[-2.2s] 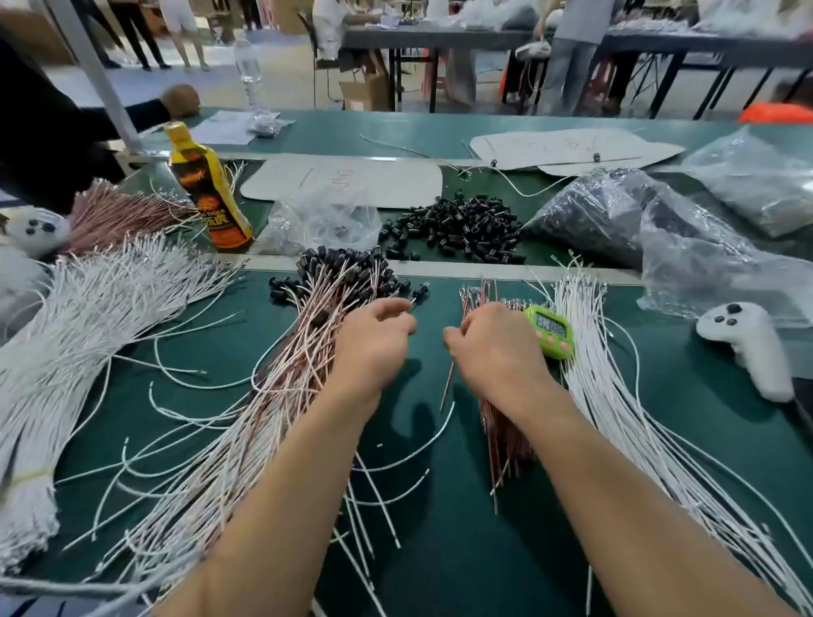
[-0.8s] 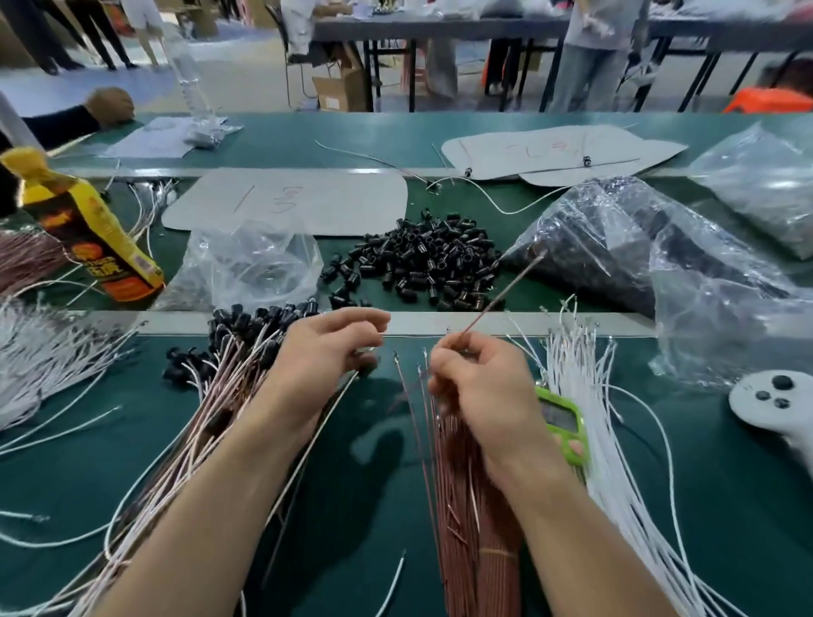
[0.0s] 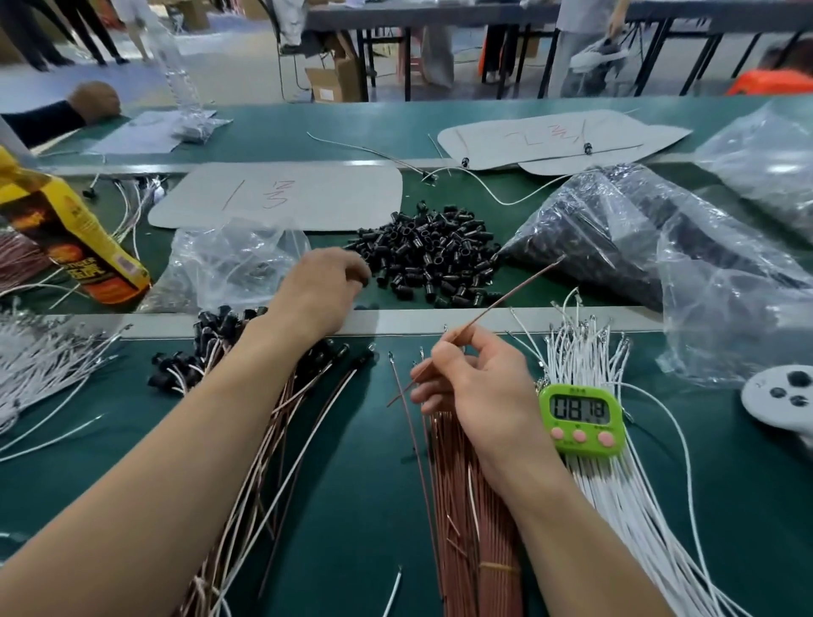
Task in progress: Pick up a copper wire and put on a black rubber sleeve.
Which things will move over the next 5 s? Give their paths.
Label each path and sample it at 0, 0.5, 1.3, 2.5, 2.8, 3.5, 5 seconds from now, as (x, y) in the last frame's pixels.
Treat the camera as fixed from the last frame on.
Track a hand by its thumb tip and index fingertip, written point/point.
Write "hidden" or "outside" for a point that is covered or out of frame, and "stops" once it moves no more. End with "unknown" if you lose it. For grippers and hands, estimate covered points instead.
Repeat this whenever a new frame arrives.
copper-brown wire: (480, 315) (494, 315) (507, 329) (485, 346) (481, 339) (421, 348) hidden
black rubber sleeve: hidden (375, 393) (381, 388) (382, 384) (383, 380) (480, 319) (382, 380)
left hand: (353, 282)/(370, 276) (386, 406)/(380, 392) (389, 406)/(383, 376) (392, 400)/(390, 370) (381, 400)/(394, 364) (337, 389)/(366, 377) (384, 388)/(387, 371)
right hand: (438, 347)/(436, 354) (446, 340)/(442, 348) (425, 347)/(440, 350) (395, 369)/(411, 378) (381, 387)/(387, 366) (483, 319)/(488, 312) (365, 399)/(370, 369)

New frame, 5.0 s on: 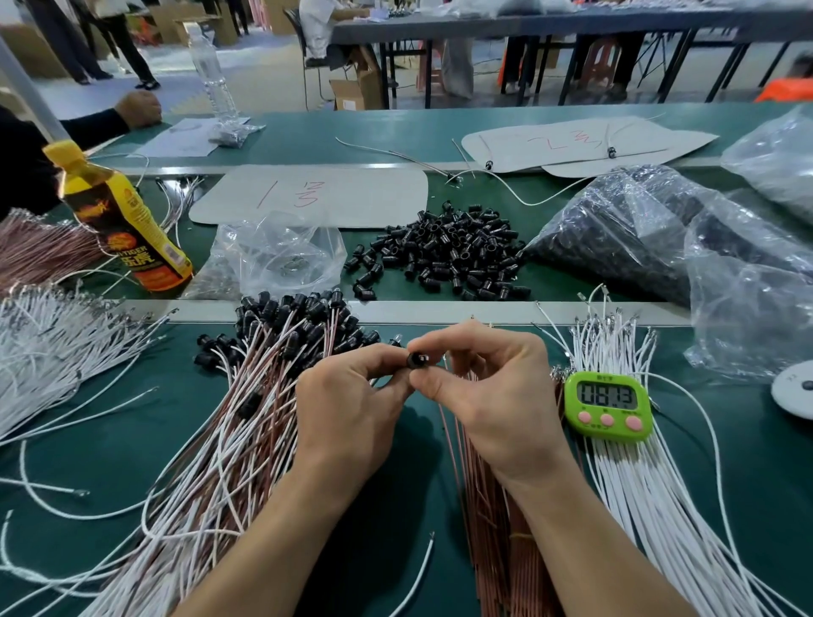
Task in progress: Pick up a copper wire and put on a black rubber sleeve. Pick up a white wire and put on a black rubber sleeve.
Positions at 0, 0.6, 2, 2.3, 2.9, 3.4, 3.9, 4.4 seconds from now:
copper-brown wire: hidden hidden (422, 404) (420, 407) (413, 444) hidden hidden hidden
black rubber sleeve: (418, 360) (415, 369) (429, 347) (429, 357) (427, 361) hidden hidden hidden
green digital timer: (608, 406) (608, 406) (608, 406) (608, 406) (608, 406) (598, 407) (518, 321) (532, 328)
left hand: (417, 370)/(422, 352) (416, 371)/(423, 339) (435, 377)/(436, 369) (437, 381)/(436, 376) (434, 362)/(434, 352) (434, 374)/(430, 367) stops
right hand: (403, 376)/(409, 346) (407, 383)/(403, 350) (425, 360)/(421, 345) (428, 372)/(418, 358) (427, 375)/(416, 367) (590, 420)/(566, 346) (516, 334)/(498, 294) (632, 429)/(646, 440)

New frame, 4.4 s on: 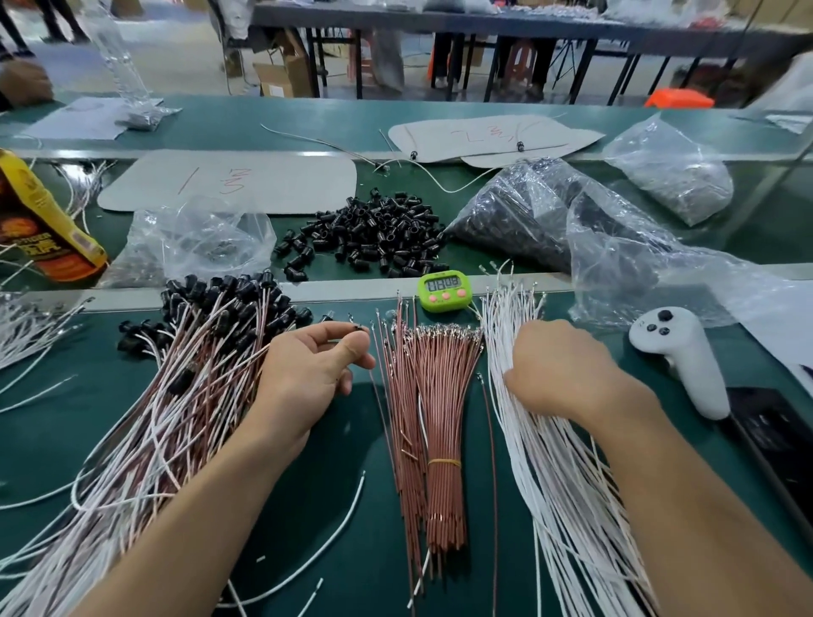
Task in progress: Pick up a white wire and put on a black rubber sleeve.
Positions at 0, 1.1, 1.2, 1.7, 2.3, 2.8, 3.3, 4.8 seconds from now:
black rubber sleeve: hidden hidden hidden (348, 323) (335, 320) (324, 318) (344, 328) (340, 321)
white wire: hidden (467, 288) (437, 293) (391, 262) (318, 258) (421, 229) (414, 259) (401, 257)
left hand: (362, 339)/(362, 338) (358, 328)/(366, 334) (356, 325)/(365, 332) (367, 330)/(365, 329) (312, 304)/(309, 305) (345, 328)/(331, 316) (363, 340)/(354, 323) (368, 340)/(351, 310)
right hand: (525, 371)/(533, 377) (465, 195)/(447, 196) (444, 214)/(428, 214) (433, 222)/(424, 215) (323, 357)/(325, 367) (386, 258)/(380, 264) (379, 278)/(380, 293) (344, 342)/(335, 338)

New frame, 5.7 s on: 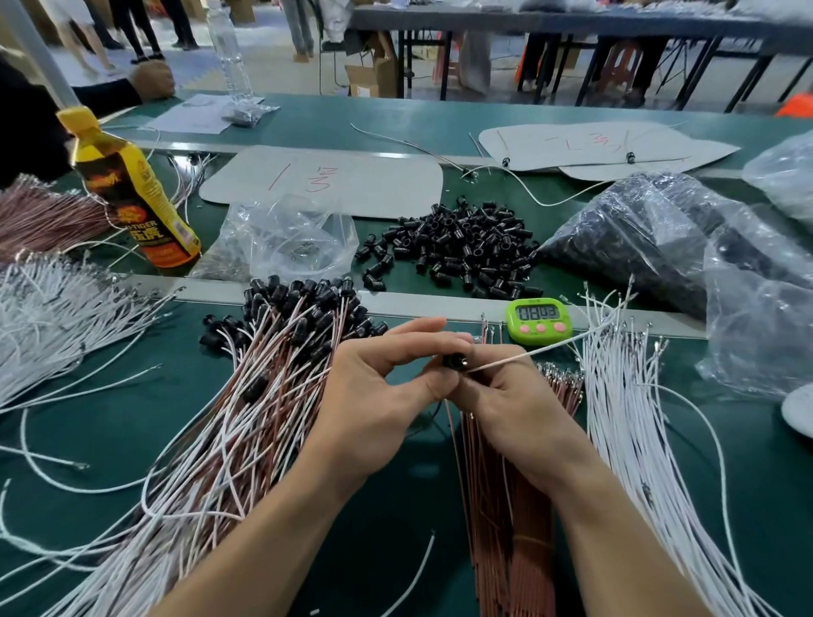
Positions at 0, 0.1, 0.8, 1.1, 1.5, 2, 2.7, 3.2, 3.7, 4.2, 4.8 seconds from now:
copper-brown wire: (431, 419) (432, 429) (430, 455) (410, 453) (404, 455) (398, 466) (416, 455) (348, 387) (411, 449) (410, 447) (394, 452)
black rubber sleeve: (455, 361) (455, 362) (443, 357) (426, 348) (423, 353) (425, 359) (409, 336) (298, 273) (398, 324) (413, 338) (426, 351)
white wire: (540, 350) (540, 349) (542, 350) (553, 339) (562, 312) (551, 344) (503, 264) (438, 320) (522, 353) (527, 339) (531, 336)
left hand: (452, 378)/(468, 342) (455, 376)/(469, 342) (459, 377)/(455, 336) (440, 360)/(438, 327) (432, 363)/(435, 330) (440, 367)/(436, 333) (431, 359)/(425, 331) (309, 290)/(313, 274) (410, 347)/(407, 317) (435, 358)/(422, 320) (446, 368)/(435, 328)
right hand: (426, 366)/(409, 358) (432, 363)/(414, 351) (435, 369)/(424, 367) (470, 354)/(457, 325) (486, 317)/(492, 328) (453, 334)/(460, 349) (426, 362)/(427, 338) (537, 339)/(524, 341) (411, 367)/(417, 295) (442, 378)/(432, 369) (413, 367)/(420, 365)

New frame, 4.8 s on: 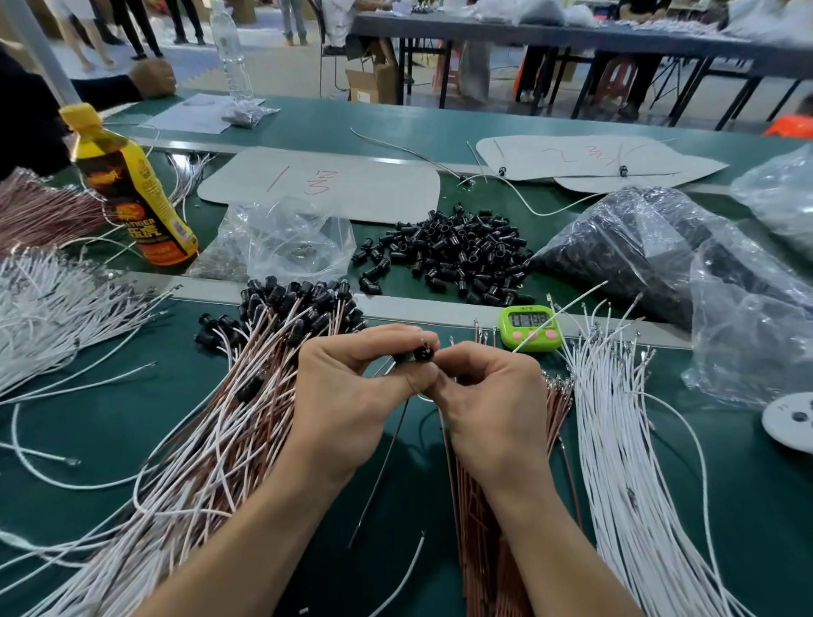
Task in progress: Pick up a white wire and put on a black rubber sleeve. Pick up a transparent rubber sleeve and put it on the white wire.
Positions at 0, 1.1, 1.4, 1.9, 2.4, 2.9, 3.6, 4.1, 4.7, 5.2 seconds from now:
black rubber sleeve: (422, 354) (425, 350) (426, 353) (424, 357) (426, 356) (424, 357) (313, 286) (302, 284) stops
white wire: (523, 341) (520, 344) (521, 344) (520, 345) (519, 344) (514, 347) (396, 399) (390, 397) (380, 400) (384, 401)
left hand: (441, 370)/(431, 331) (444, 369)/(435, 324) (440, 370)/(434, 326) (437, 373)/(433, 335) (438, 374)/(435, 334) (435, 372)/(434, 336) (319, 294)/(323, 279) (304, 293)/(304, 281) (311, 295)/(313, 283) (313, 293)/(314, 280)
right hand: (408, 369)/(415, 368) (414, 372)/(414, 376) (418, 374)/(418, 386) (414, 370)/(412, 366) (410, 376)/(402, 355) (406, 376)/(396, 361) (365, 246)/(346, 246) (297, 254)/(270, 250) (277, 258)/(274, 252) (264, 264)/(263, 261)

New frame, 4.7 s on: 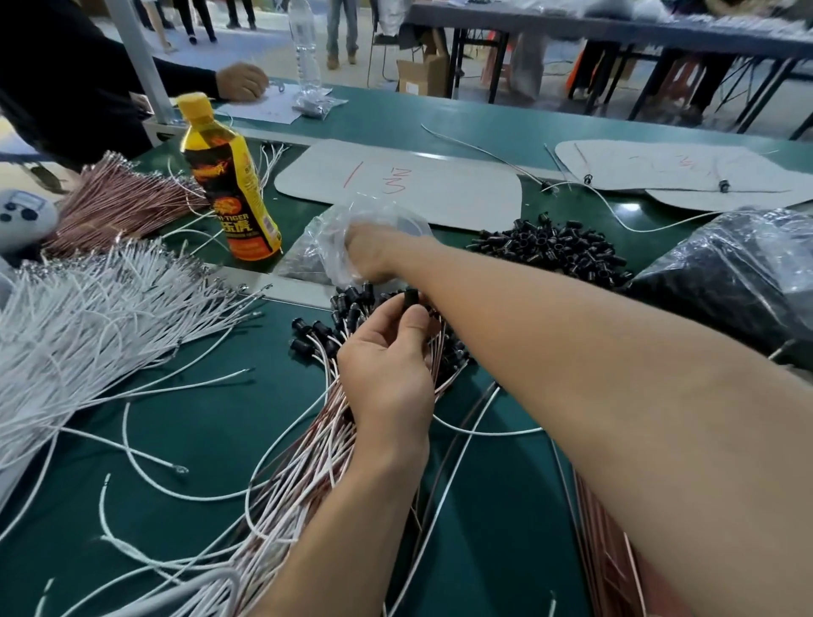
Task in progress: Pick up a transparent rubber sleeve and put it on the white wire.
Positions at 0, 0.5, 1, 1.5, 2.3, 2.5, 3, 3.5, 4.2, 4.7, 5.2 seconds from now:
black rubber sleeve: (412, 296) (414, 295) (414, 297) (461, 314) (506, 350) (506, 351) (518, 359) (540, 383) (560, 398) (553, 403) (553, 402)
white wire: (489, 434) (495, 436) (494, 437) (521, 462) (541, 493) (539, 493) (533, 501) (541, 507) (562, 508) (543, 508) (543, 506)
handful of transparent sleeves: hidden hidden hidden hidden (606, 398) (643, 406) stops
single transparent sleeve: hidden hidden hidden hidden hidden hidden hidden (561, 383) (587, 401) (580, 404) (578, 404)
left hand: (416, 311)/(419, 298) (420, 309)/(424, 296) (420, 311)/(430, 303) (465, 328)/(477, 318) (499, 361)/(527, 366) (502, 362)/(525, 364) (514, 375)/(529, 371) (533, 398)/(556, 387) (564, 421)/(579, 392) (549, 418)/(576, 390) (548, 414)/(580, 392)
right hand: (357, 260)/(352, 253) (345, 266)/(341, 262) (351, 258)/(357, 260) (471, 273)/(486, 289) (530, 336)/(504, 344) (529, 335)/(517, 342) (566, 398)/(615, 410) (560, 389)/(566, 376) (577, 409)/(601, 408) (572, 410)/(592, 414) (573, 406)/(592, 420)

